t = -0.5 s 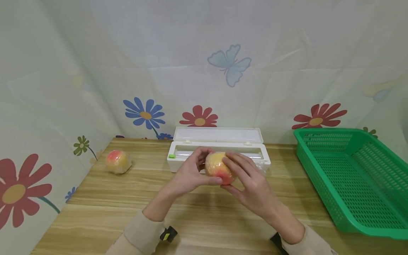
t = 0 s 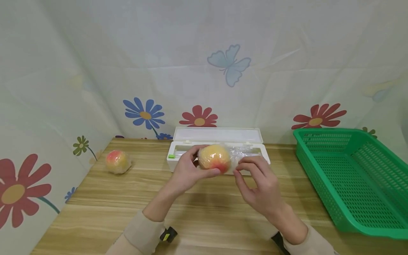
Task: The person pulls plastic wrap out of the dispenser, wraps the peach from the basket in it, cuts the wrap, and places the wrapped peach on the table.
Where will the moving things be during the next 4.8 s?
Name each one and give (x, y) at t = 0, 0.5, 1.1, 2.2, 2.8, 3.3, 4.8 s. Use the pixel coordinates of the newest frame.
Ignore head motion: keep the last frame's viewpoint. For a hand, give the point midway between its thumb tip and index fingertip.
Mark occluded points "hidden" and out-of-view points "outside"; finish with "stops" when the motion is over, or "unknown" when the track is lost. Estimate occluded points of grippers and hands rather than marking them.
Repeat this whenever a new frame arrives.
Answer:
plastic-wrapped peach: (215, 159) (215, 158) (223, 166) (229, 179) (223, 166) (223, 167) (228, 170)
left hand: (219, 157) (218, 155) (226, 165) (235, 177) (225, 164) (224, 165) (236, 172)
right hand: (235, 169) (236, 163) (244, 160) (243, 164) (247, 155) (239, 158) (234, 161)

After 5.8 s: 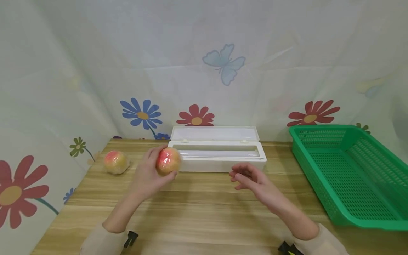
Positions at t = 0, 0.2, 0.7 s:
plastic-wrapped peach: (168, 161) (155, 161) hidden
left hand: (176, 158) (163, 159) unknown

